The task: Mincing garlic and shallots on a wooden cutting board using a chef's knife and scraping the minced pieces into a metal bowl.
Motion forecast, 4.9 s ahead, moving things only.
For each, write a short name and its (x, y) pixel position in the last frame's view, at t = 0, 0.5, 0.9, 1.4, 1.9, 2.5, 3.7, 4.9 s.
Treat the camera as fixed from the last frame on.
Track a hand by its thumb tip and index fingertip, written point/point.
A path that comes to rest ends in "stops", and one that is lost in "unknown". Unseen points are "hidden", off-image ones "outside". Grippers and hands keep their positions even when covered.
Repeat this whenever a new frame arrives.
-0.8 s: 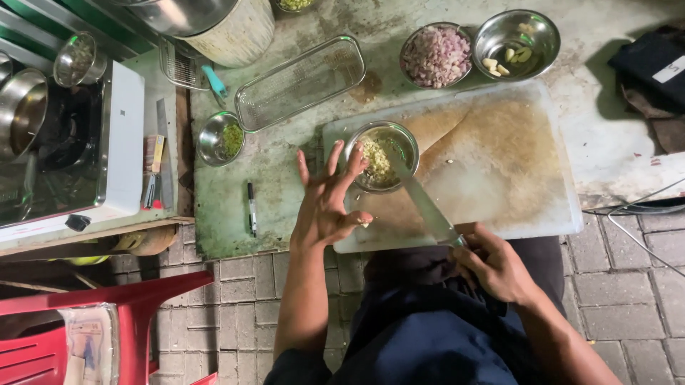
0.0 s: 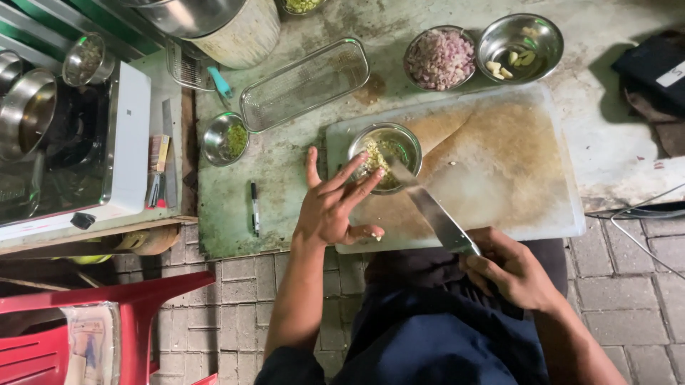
chef's knife with black handle: (453, 234) (452, 231) (455, 238) (458, 218) (445, 229) (448, 226) (436, 230) (520, 250)
left hand: (382, 241)/(382, 172) (387, 249)/(394, 183) (382, 244)/(398, 190) (378, 234)/(392, 183) (362, 220)/(369, 159) (367, 213)/(365, 171) (361, 157)/(342, 120) (405, 149)/(416, 157)
right hand: (472, 260)/(457, 245) (471, 256)/(456, 245) (473, 255)/(459, 249) (474, 238)/(465, 228) (465, 250)/(452, 238) (468, 247)/(454, 235) (452, 249)/(442, 240) (537, 281)/(528, 267)

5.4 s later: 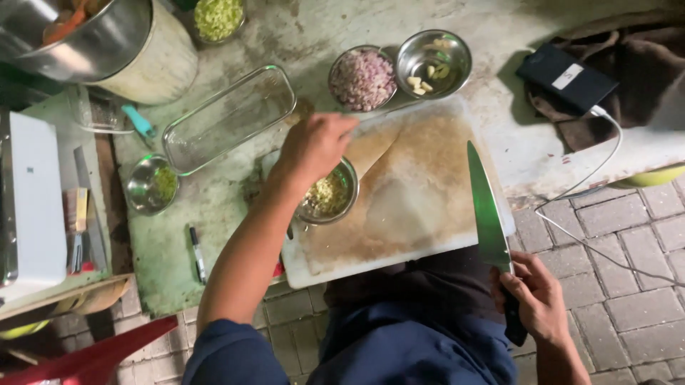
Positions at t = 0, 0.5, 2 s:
chef's knife with black handle: (493, 243) (512, 252) (464, 269)
left hand: (347, 135)/(348, 136) (432, 66)/(439, 58) (398, 217)/(405, 209)
right hand: (507, 275)/(502, 258) (506, 291)/(506, 274) (476, 313)/(468, 287)

